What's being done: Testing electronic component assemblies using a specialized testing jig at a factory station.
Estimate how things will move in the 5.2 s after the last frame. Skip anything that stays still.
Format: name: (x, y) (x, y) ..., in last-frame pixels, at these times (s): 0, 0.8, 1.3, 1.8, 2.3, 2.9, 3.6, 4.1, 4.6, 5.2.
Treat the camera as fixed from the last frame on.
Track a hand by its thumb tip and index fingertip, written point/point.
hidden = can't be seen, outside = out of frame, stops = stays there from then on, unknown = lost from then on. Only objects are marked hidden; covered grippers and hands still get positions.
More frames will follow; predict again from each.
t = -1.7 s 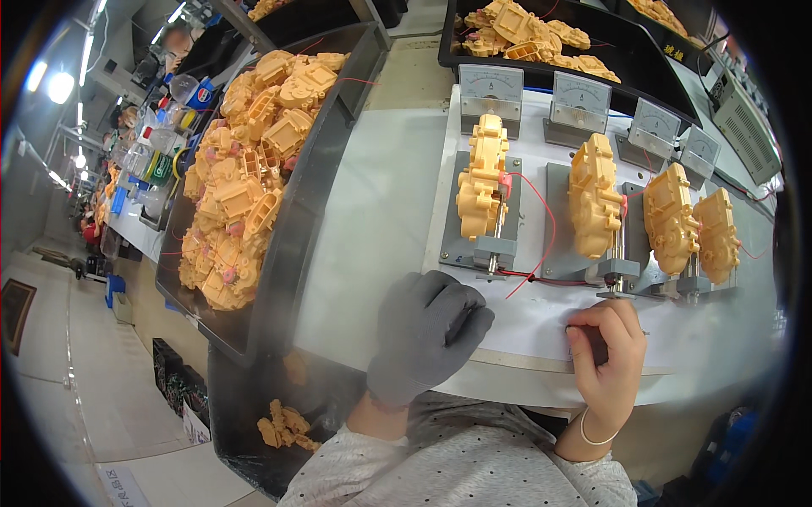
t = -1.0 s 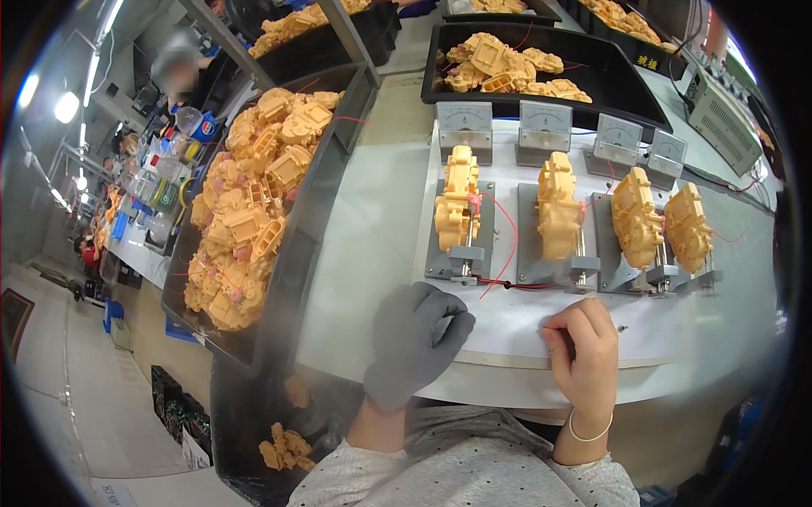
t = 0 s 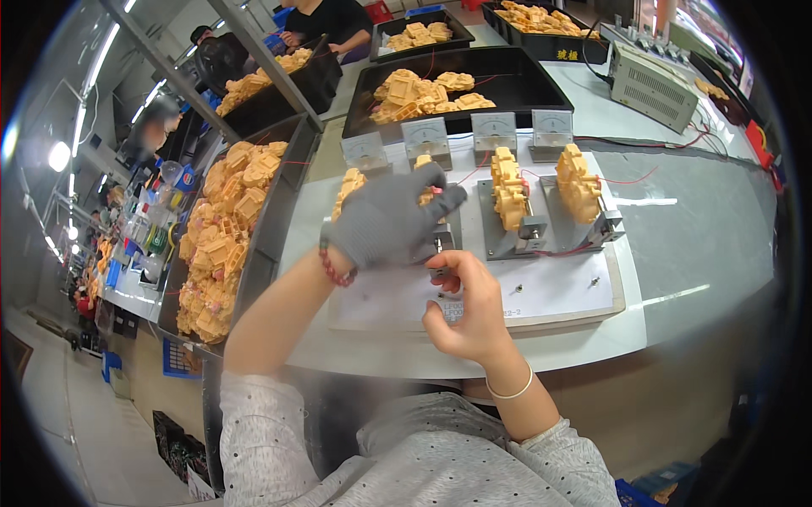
yellow plastic gearbox: (429, 184) (407, 81) hidden hidden hidden hidden hidden hidden hidden hidden
yellow plastic gearbox: (509, 189) (509, 189) (509, 189) (509, 189) (509, 189) (509, 189) (509, 189) (509, 189) (474, 78) hidden
metal jig plunger: (440, 253) (457, 259) stops
left hand: (458, 204)/(439, 190) (415, 81)/(401, 67) (362, 307)/(360, 306) (375, 303)/(372, 301) (374, 305)/(369, 304) (374, 305)/(370, 303) (373, 305)/(370, 305) (374, 277)/(363, 252) (500, 72)/(491, 71) (429, 337)/(428, 321)
right hand: (438, 303)/(435, 267) (505, 296)/(510, 278) (531, 297)/(535, 290) (538, 299)/(543, 294) (538, 302)/(544, 295) (535, 304)/(542, 298) (536, 306)/(542, 299) (522, 290)/(542, 246) (518, 290)/(531, 238) (603, 287)/(604, 281)

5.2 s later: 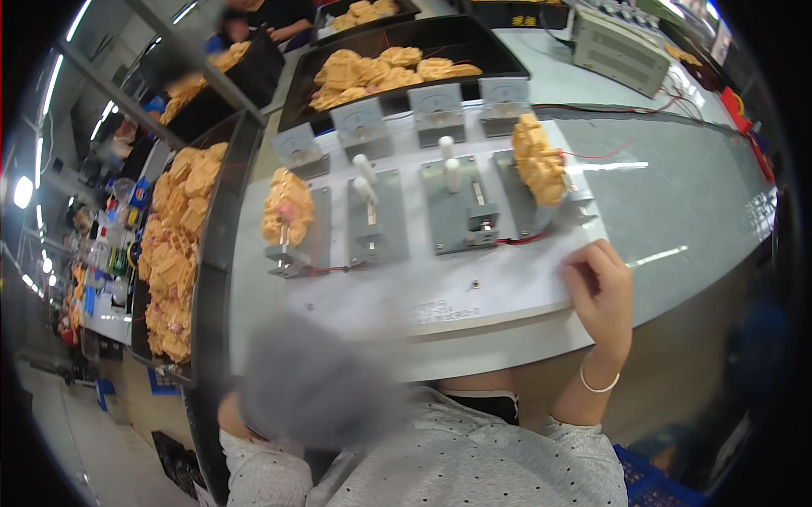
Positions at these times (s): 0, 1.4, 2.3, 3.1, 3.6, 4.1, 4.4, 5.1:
yellow plastic gearbox: (288, 207) (288, 207) (288, 207) (289, 203) (286, 192) (168, 201) hidden hidden
metal jig plunger: (582, 207) (582, 207) (574, 224) (577, 206) stops
left hand: (369, 352)/(361, 339) (360, 318)/(356, 308) (553, 180)/(551, 159) (312, 212)/(296, 189) (305, 201)/(302, 201) (161, 191)/(157, 182) (136, 290)/(129, 279) (266, 426)/(271, 422)
right hand: (571, 270)/(572, 265) (586, 283)/(588, 283) (556, 258)/(573, 229) (384, 342)/(383, 288) (311, 328)/(299, 270) (313, 328)/(297, 266) (311, 328)/(308, 245) (311, 331)/(314, 253)

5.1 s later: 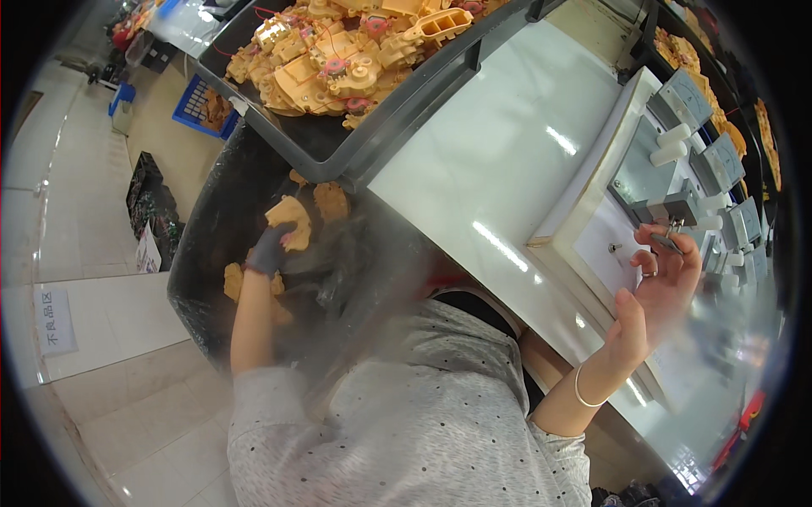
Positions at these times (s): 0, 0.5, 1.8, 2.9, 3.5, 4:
yellow plastic gearbox: (289, 222) (437, 278) (678, 155) stops
yellow plastic gearbox: hidden hidden hidden (276, 258) (602, 294) (764, 225)
metal jig plunger: (707, 286) (707, 286) (715, 295) (696, 304) (696, 294) (702, 298)
left hand: (284, 233)/(290, 229) (368, 247)/(427, 170) (589, 211)/(613, 170) (274, 246)/(289, 218) (568, 328)/(610, 220) (748, 210)/(774, 226)
right hand: (622, 290)/(674, 225) (620, 286)/(653, 218) (660, 315)/(712, 297) (660, 317)/(688, 303) (653, 307)/(684, 290) (652, 311)/(684, 291)

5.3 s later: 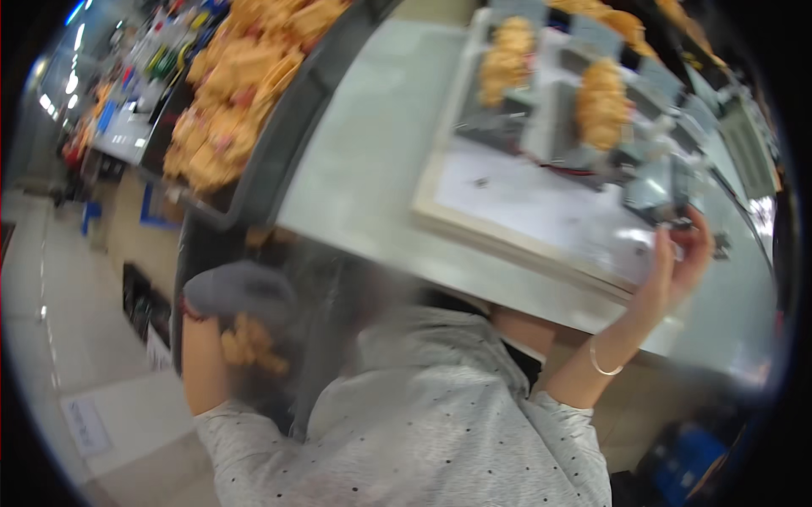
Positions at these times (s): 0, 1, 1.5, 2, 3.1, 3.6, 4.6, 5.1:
yellow plastic gearbox: hidden (247, 262) (311, 285) (670, 120) (668, 154) stops
yellow plastic gearbox: hidden hidden hidden hidden hidden hidden (235, 280) (462, 223)
metal jig plunger: (720, 250) (720, 250) (720, 250) (720, 250) (711, 256) (709, 264) (701, 248) (705, 251)
left hand: (279, 314)/(286, 309) (240, 262)/(241, 251) (274, 263)/(281, 253) (660, 117)/(684, 123) (367, 387)/(383, 379) (272, 374)/(283, 368) (222, 276)/(235, 269) (456, 225)/(465, 189)
right hand: (660, 232)/(694, 209) (691, 294)/(697, 231) (660, 271)/(671, 223) (639, 253)/(656, 225) (683, 260)/(712, 254) (690, 276)/(710, 270) (675, 268)/(696, 252) (682, 267)/(704, 254)

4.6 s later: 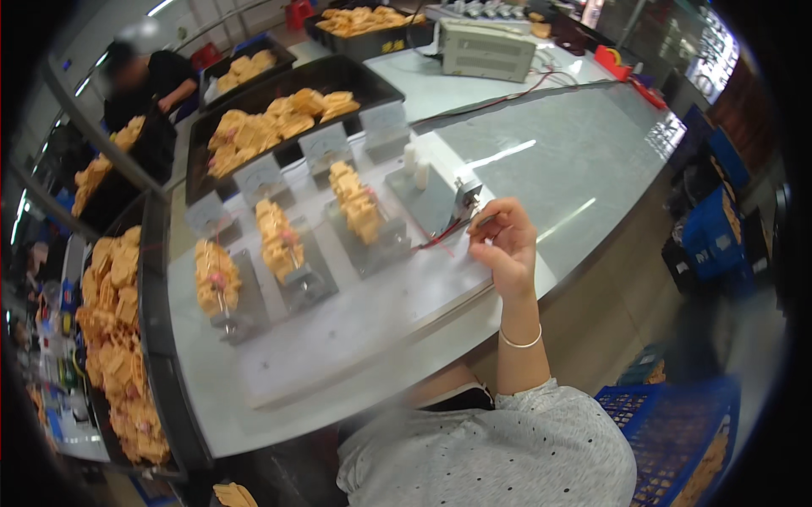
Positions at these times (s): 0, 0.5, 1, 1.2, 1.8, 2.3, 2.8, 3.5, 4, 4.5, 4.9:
yellow plastic gearbox: (235, 496) (279, 384) (276, 385) (264, 353) (413, 144) (444, 165) stops
metal jig plunger: (477, 212) (491, 203) (498, 206) (496, 207) (489, 211) (489, 198) stops
left hand: (223, 499)/(228, 488) (260, 398)/(265, 361) (237, 396)/(278, 358) (236, 355)/(260, 317) (388, 140)/(412, 121) (466, 164)/(423, 135) (267, 354)/(256, 355) (340, 332)/(334, 334) (354, 327)/(343, 324) (280, 357)/(274, 351) (279, 358)/(275, 358)
right hand: (475, 248)/(481, 215) (486, 236)/(494, 203) (486, 240)/(496, 210) (483, 243)/(496, 210) (476, 250)/(483, 215) (495, 242)/(515, 204) (485, 255)/(493, 254) (453, 276)/(457, 267) (427, 288)/(428, 283) (496, 246)/(495, 242) (500, 246)/(503, 246)

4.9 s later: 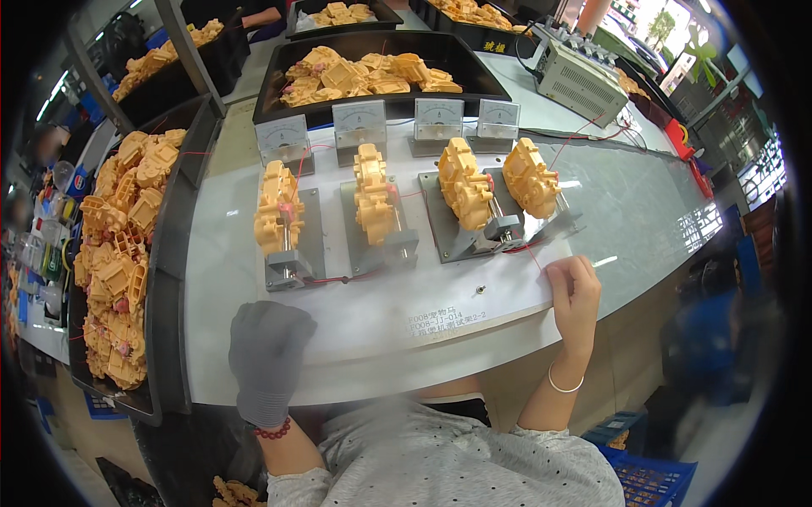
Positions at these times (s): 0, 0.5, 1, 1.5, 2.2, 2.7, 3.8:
left hand: (305, 327)/(301, 326) (403, 316)/(397, 307) (390, 305)/(385, 295) (391, 306)/(388, 297) (393, 311)/(376, 277) (417, 280)/(341, 200) (298, 314)/(288, 309)
right hand: (553, 269)/(555, 270) (552, 267)/(554, 268) (546, 266)/(553, 259) (481, 285)/(488, 273) (479, 283)/(490, 268) (483, 287)/(492, 272) (610, 188)/(541, 178)

